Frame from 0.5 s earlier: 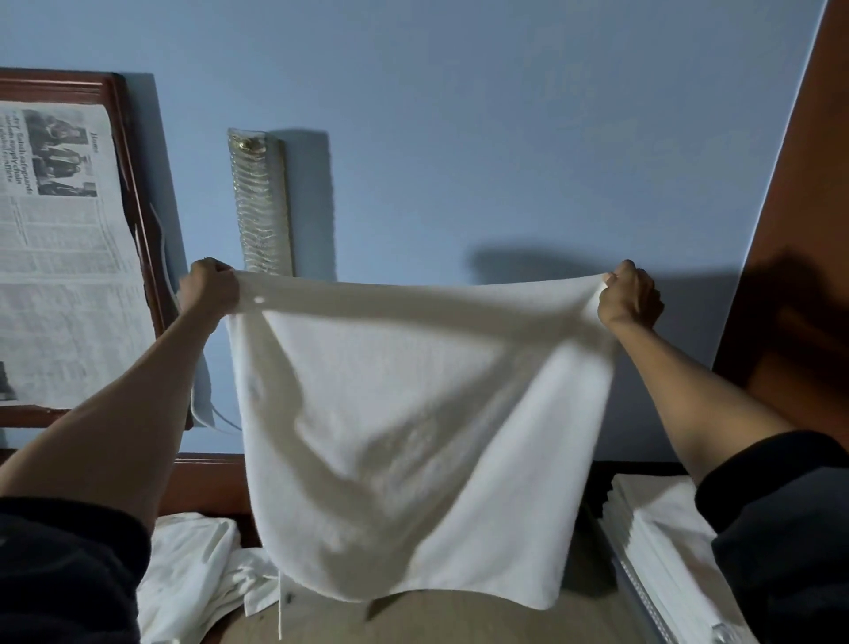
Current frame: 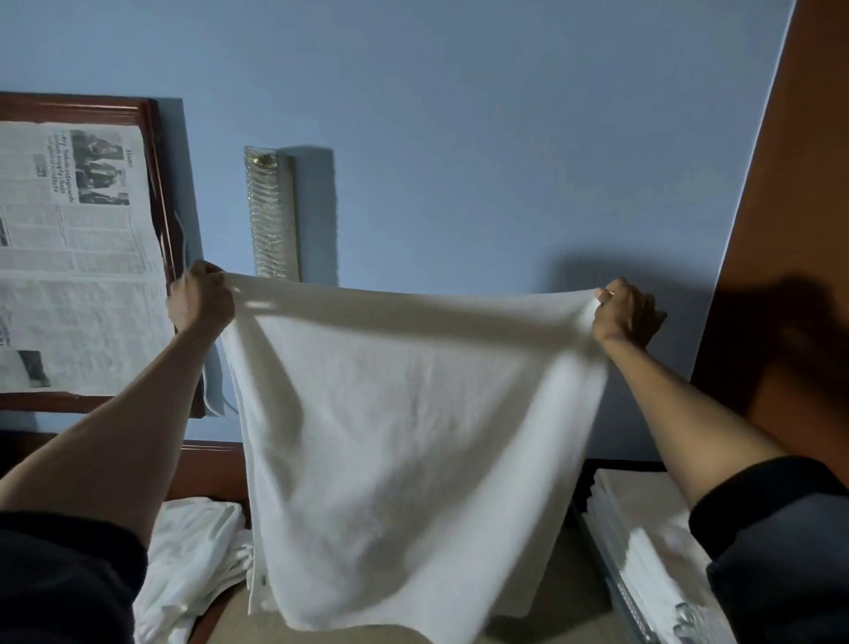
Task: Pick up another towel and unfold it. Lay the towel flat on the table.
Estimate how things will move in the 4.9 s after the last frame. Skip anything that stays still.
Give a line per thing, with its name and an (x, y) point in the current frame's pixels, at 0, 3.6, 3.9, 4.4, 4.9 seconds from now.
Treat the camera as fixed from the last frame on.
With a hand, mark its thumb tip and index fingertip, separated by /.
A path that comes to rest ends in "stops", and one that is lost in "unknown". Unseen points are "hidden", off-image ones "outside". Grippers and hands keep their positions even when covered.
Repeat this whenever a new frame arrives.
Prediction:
white hotel towel with gold lettering: (411, 451) (449, 614) stops
left hand: (210, 288)/(219, 282) (377, 514)/(368, 504) (457, 532)/(453, 514) (457, 533)/(454, 513) (385, 545)/(385, 524)
right hand: (616, 300)/(604, 303) (521, 520)/(531, 511) (479, 545)/(478, 534) (521, 525)/(530, 515) (437, 541)/(444, 529)

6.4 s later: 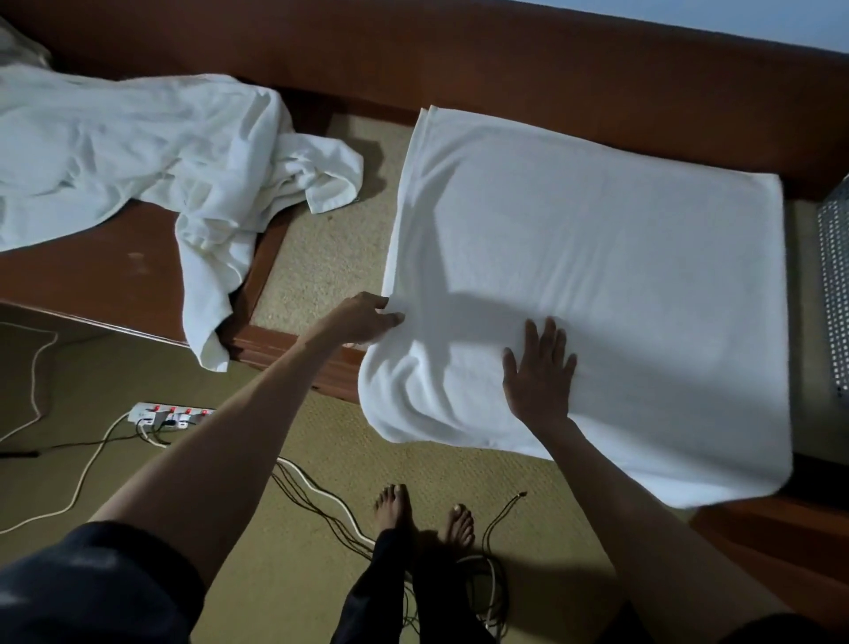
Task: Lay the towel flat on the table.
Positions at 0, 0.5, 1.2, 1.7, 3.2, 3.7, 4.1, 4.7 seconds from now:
white hotel towel with gold lettering: (590, 305) (585, 303) (580, 300) (582, 299) (575, 310) (574, 302) (570, 288) (570, 288)
left hand: (402, 314)/(395, 307) (414, 309)/(407, 305) (385, 327)/(377, 303) (361, 359)/(348, 359) (356, 380)/(337, 387) (343, 414)/(326, 406) (416, 345)/(408, 317) (451, 226)/(435, 195)
right hand: (509, 351)/(532, 328) (509, 355)/(533, 326) (503, 351)/(533, 323) (502, 351)/(532, 324) (504, 352)/(532, 326) (504, 351)/(532, 325) (506, 352)/(531, 327) (520, 231)/(530, 221)

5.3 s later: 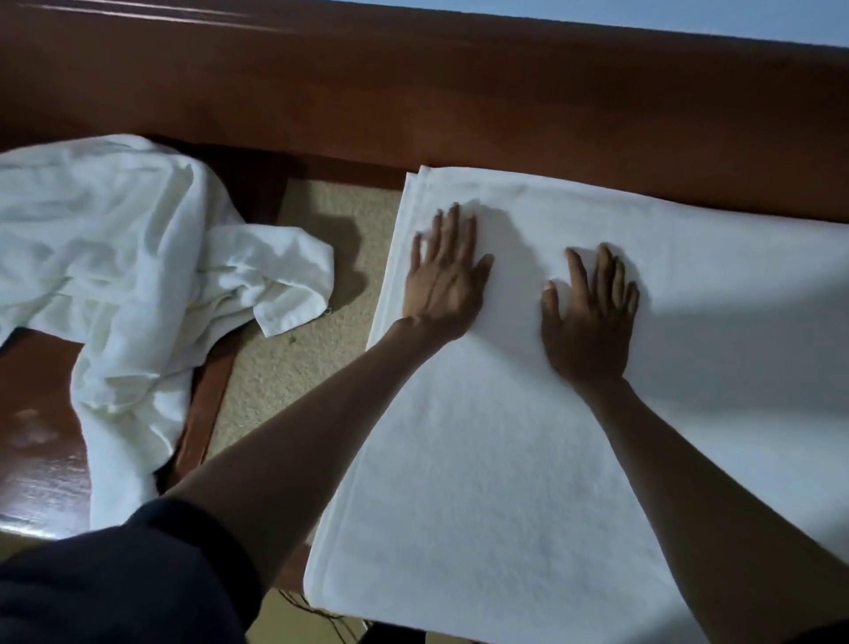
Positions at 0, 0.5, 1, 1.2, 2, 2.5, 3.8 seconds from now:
white hotel towel with gold lettering: (624, 412) (624, 412) (624, 412) (624, 412) (624, 412) (624, 412) (630, 441)
left hand: (484, 257)/(464, 214) (484, 226)/(451, 190) (443, 295)/(414, 250) (479, 398)/(474, 346) (652, 489)/(641, 427) (652, 491)/(640, 427) (393, 636)/(437, 616)
right hand: (559, 286)/(578, 254) (557, 285)/(580, 254) (556, 293)/(575, 260) (567, 363)/(582, 326) outside (745, 599)/(757, 542) outside/(740, 631)

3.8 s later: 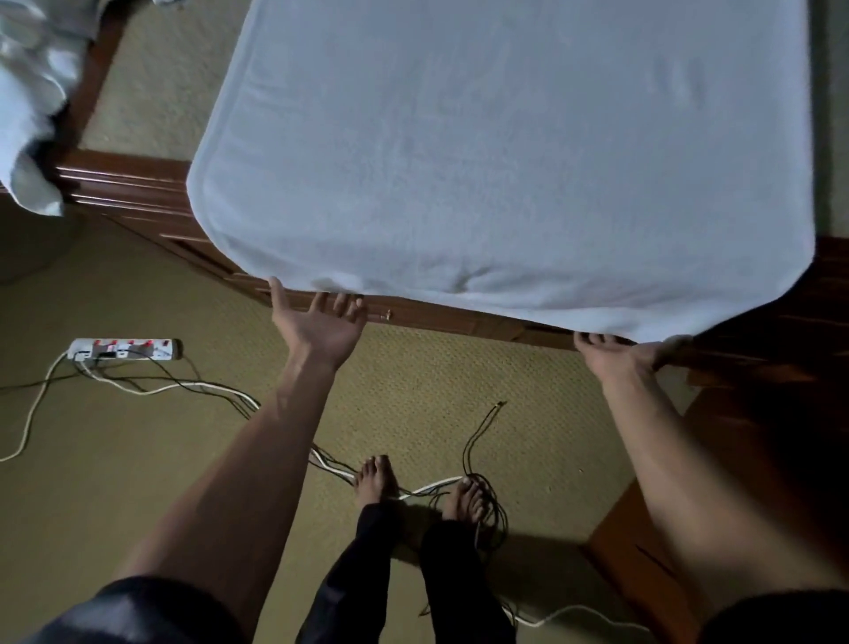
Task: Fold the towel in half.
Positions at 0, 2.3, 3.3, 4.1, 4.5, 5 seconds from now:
white hotel towel with gold lettering: (511, 106) (512, 43) stops
left hand: (284, 272)/(335, 285) outside (589, 75)/(583, 18) (387, 42)/outside outside outside
right hand: (685, 324)/(624, 317) (821, 8)/(808, 15) (759, 70)/(791, 40) (602, 53)/(625, 27) (616, 27)/(627, 27) outside

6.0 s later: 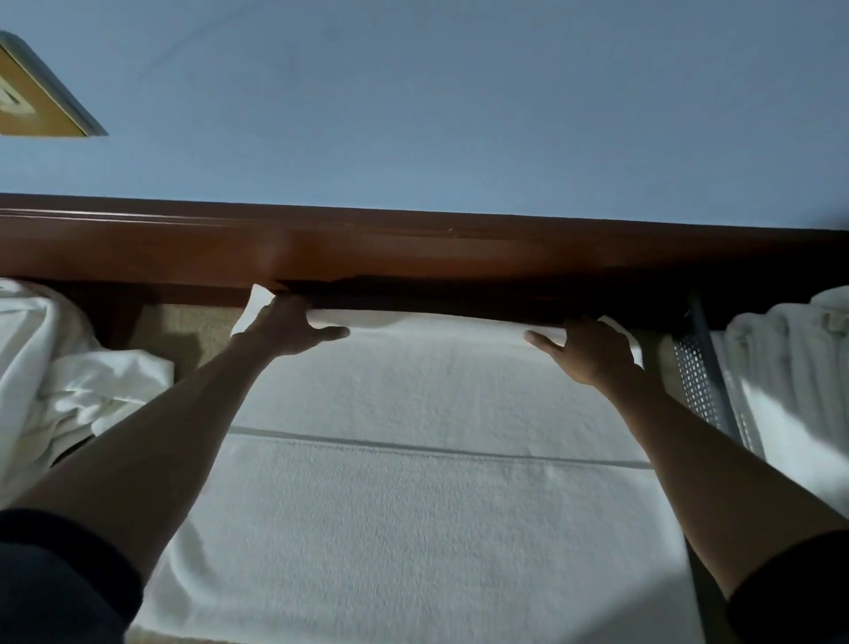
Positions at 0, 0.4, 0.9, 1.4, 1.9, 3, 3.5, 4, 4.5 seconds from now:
white hotel towel with gold lettering: (431, 458) (417, 523) (415, 558) stops
left hand: (345, 327)/(325, 301) (306, 389)/(275, 391) (231, 556)/(224, 608) (205, 583)/(178, 575) (206, 625)/(189, 603) (521, 502)/(513, 451) (521, 503)/(513, 453) (523, 504)/(512, 452) (333, 526)/(322, 475)
right hand: (528, 332)/(568, 336) (552, 414)/(598, 408) (564, 585)/(585, 611) (613, 619)/(634, 617) (609, 639)/(633, 642) (565, 517)/(571, 472) (620, 525)/(641, 487) (623, 531)/(641, 491) (497, 515)/(510, 478)

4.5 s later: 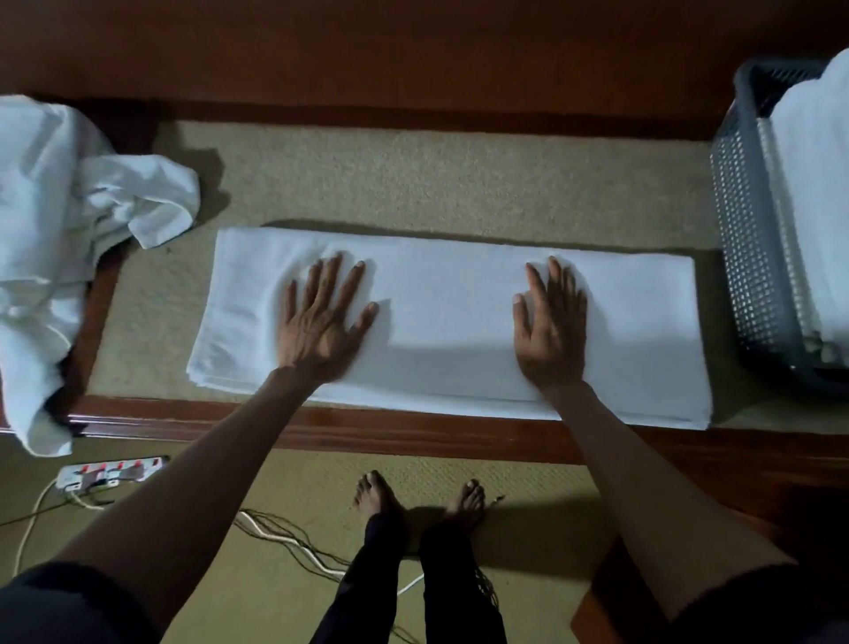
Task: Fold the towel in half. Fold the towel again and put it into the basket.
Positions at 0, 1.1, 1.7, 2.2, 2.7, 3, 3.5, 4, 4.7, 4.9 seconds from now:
white hotel towel with gold lettering: (454, 325) (454, 325) (454, 326) (508, 328) (563, 329) (554, 336) (571, 334) (543, 319) (475, 241) (475, 241)
left hand: (369, 306)/(356, 262) (244, 311)/(213, 277) (235, 283)/(249, 272) (485, 237)/(447, 192) (752, 303)/(688, 279) (583, 298)/(568, 284) (547, 349)/(507, 346) (487, 322)/(471, 318) (462, 150)/(450, 115) (470, 155)/(454, 112)
right hand: (524, 299)/(537, 267) (378, 301)/(411, 265) (376, 303)/(412, 267) (619, 286)/(609, 292) (754, 307)/(707, 324) (674, 346)/(700, 333) (690, 353)/(722, 324) (564, 258)/(566, 222) (503, 147)/(513, 129) (493, 163)/(508, 131)

